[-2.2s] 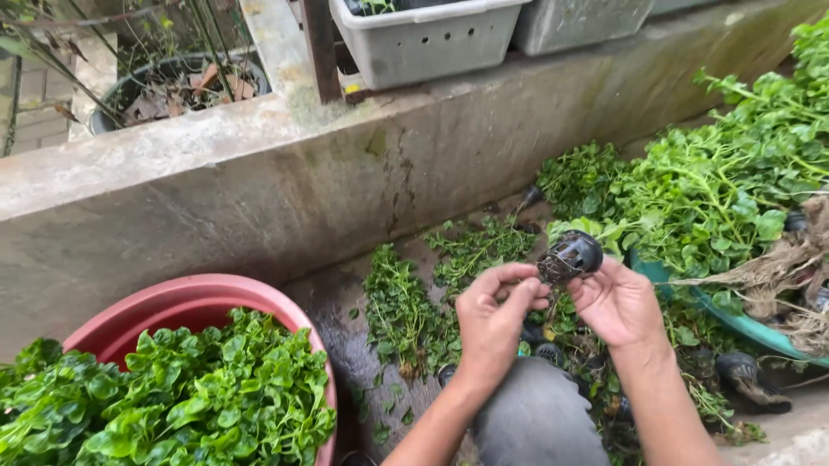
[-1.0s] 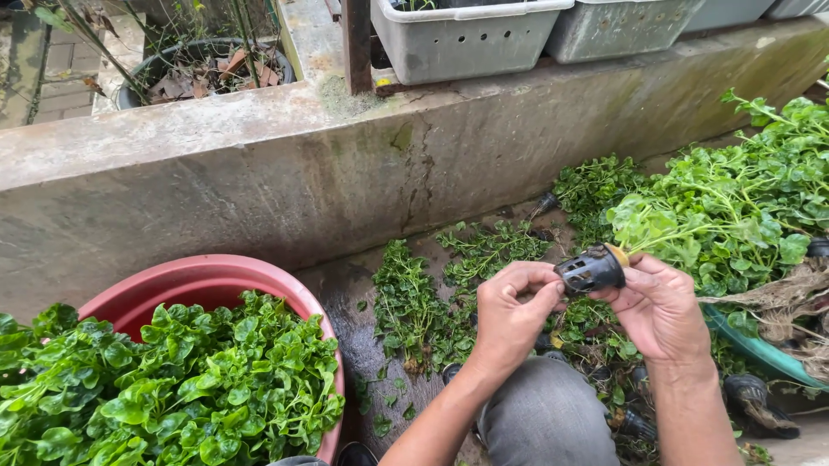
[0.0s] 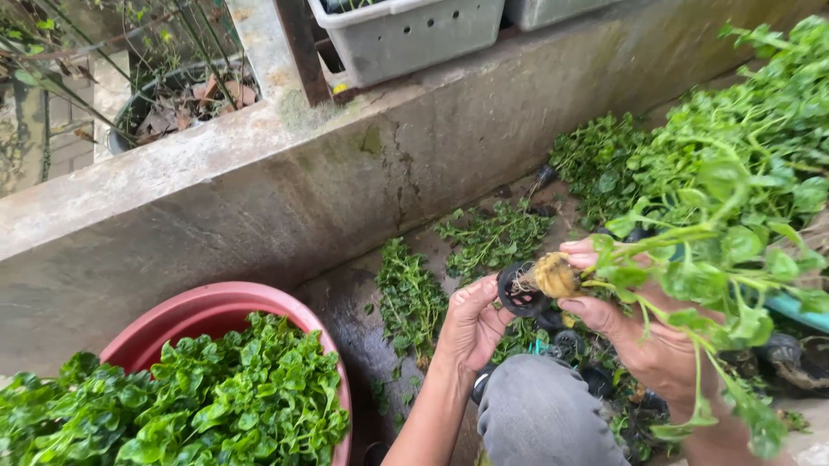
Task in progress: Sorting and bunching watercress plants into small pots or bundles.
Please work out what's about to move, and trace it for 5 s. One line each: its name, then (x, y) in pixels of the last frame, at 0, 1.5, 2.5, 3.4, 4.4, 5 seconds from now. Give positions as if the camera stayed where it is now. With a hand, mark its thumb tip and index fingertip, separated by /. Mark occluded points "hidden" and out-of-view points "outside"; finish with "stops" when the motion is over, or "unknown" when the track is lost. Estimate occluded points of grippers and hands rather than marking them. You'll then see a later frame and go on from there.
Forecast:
small watercress seedling with yellow sponge plug: (680, 259) (640, 252) (633, 256) (629, 278) (626, 280) (603, 283)
small black slotted net pot: (522, 290) (542, 285) (553, 296) (560, 302) (557, 299) (543, 308)
left hand: (495, 285)/(513, 275) (514, 302)/(520, 289) (525, 305)/(530, 300) (504, 312)/(507, 317) (555, 317)/(551, 291) (545, 336)/(543, 264)
right hand: (572, 303)/(580, 262) (586, 271)/(590, 256) (601, 282)/(599, 275) (595, 308)/(592, 297) (575, 311)/(567, 281) (565, 312)/(563, 288)

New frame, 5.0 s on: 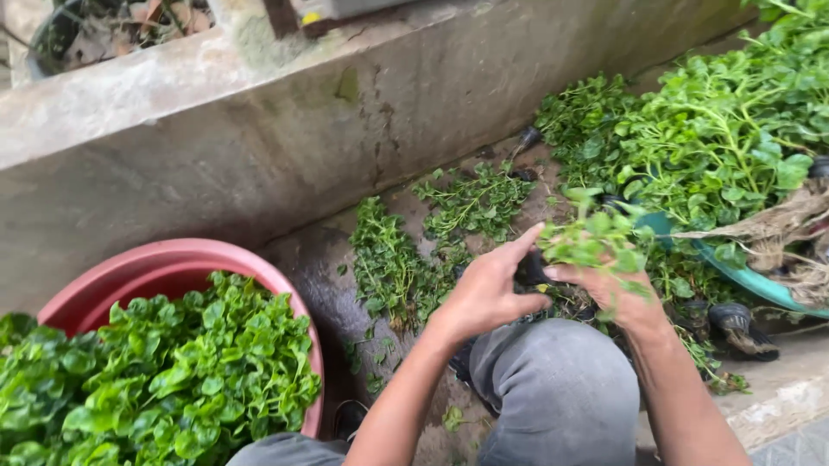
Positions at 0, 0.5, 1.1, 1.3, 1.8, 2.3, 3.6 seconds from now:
small watercress seedling with yellow sponge plug: (596, 242) (336, 36) (316, 72) (368, 106) (395, 138) (401, 119) (449, 141)
small black slotted net pot: (532, 268) (392, 131) (337, 163) (348, 195) (370, 215) (366, 195) (403, 205)
left hand: (536, 296)/(539, 222) (402, 134)/(396, 86) (316, 153)/(326, 135) (344, 184)/(342, 142) (364, 190)/(371, 172) (355, 180)/(387, 186) (392, 238)/(405, 211)
right hand: (553, 271)/(551, 248) (414, 172)/(430, 145) (373, 230)/(386, 199) (397, 191)/(385, 160) (386, 228)/(374, 192) (390, 210)/(378, 162) (422, 225)/(400, 215)

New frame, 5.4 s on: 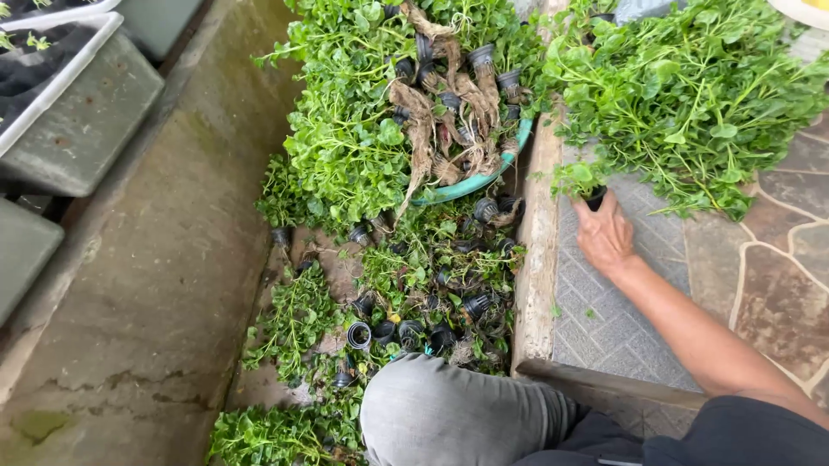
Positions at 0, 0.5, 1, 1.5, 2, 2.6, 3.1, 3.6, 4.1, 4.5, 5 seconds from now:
small watercress seedling with yellow sponge plug: (580, 177) (619, 56) hidden hidden hidden hidden hidden hidden hidden hidden hidden
small black slotted net pot: (593, 197) (641, 85) hidden hidden hidden hidden hidden hidden hidden hidden hidden
slender watercress plant in net pot: (295, 320) (295, 320) (295, 320) (295, 320) (295, 320) (295, 320) (295, 320) (286, 368) (256, 308) (275, 396) (233, 390)
dark leafy watercress plant in net pot: (281, 201) (281, 201) (281, 201) (281, 201) (281, 201) (281, 201) (281, 201) (281, 201) (281, 201) (281, 201) (278, 236)
right hand: (588, 220)/(569, 194) (627, 108)/(609, 92) (454, 293)/(445, 285) (417, 285)/(437, 257) (462, 311)/(460, 311) (385, 293)/(374, 267) (371, 322)/(371, 296) (312, 336)/(303, 338) (300, 316)/(288, 327) (307, 344)/(316, 340) (312, 305)/(310, 299)

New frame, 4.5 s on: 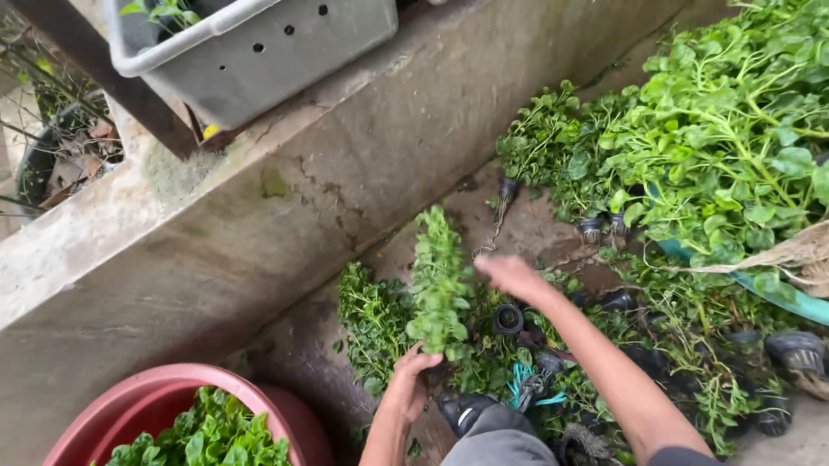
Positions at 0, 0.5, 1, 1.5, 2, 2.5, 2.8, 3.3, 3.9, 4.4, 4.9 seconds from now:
slender watercress plant in net pot: (440, 291) (411, 249) (449, 252) (437, 249) stops
dark leafy watercress plant in net pot: (538, 140) (539, 141) (485, 236) stops
large bushy watercress plant in net pot: (586, 175) (586, 175) (584, 167) (530, 223) (524, 187) (500, 207) (541, 185) (371, 250) (345, 244) (348, 241) (366, 242)
teal basin heaped with rooted watercress: (738, 162) (738, 162) (738, 162) (738, 162) (738, 162) (738, 162) (738, 162) (738, 162) (738, 162) outside (781, 121)
black net pot with trailing roots: (795, 352) (795, 352) (795, 352) (795, 352) (795, 352) (795, 352) (795, 352) (795, 352) (764, 342) (781, 345) (797, 348)
left hand: (439, 352)/(441, 333) (415, 315)/(410, 308) (450, 307)/(433, 307) (491, 313)/(486, 295) (517, 270)/(529, 278) (501, 270)/(483, 262) (474, 298)/(474, 286) (416, 300)/(404, 279) (391, 306)/(389, 297) (397, 299)/(394, 287) (402, 309)/(389, 309)
right hand: (480, 261)/(483, 260) (498, 223)/(500, 215) (571, 229)/(610, 185) (521, 271)/(522, 268) (557, 288)/(566, 255) (575, 279)/(552, 280) (628, 248)/(594, 253) (517, 303)/(501, 276) (772, 332)/(793, 350) (746, 279)/(753, 275) (628, 185)/(633, 175)

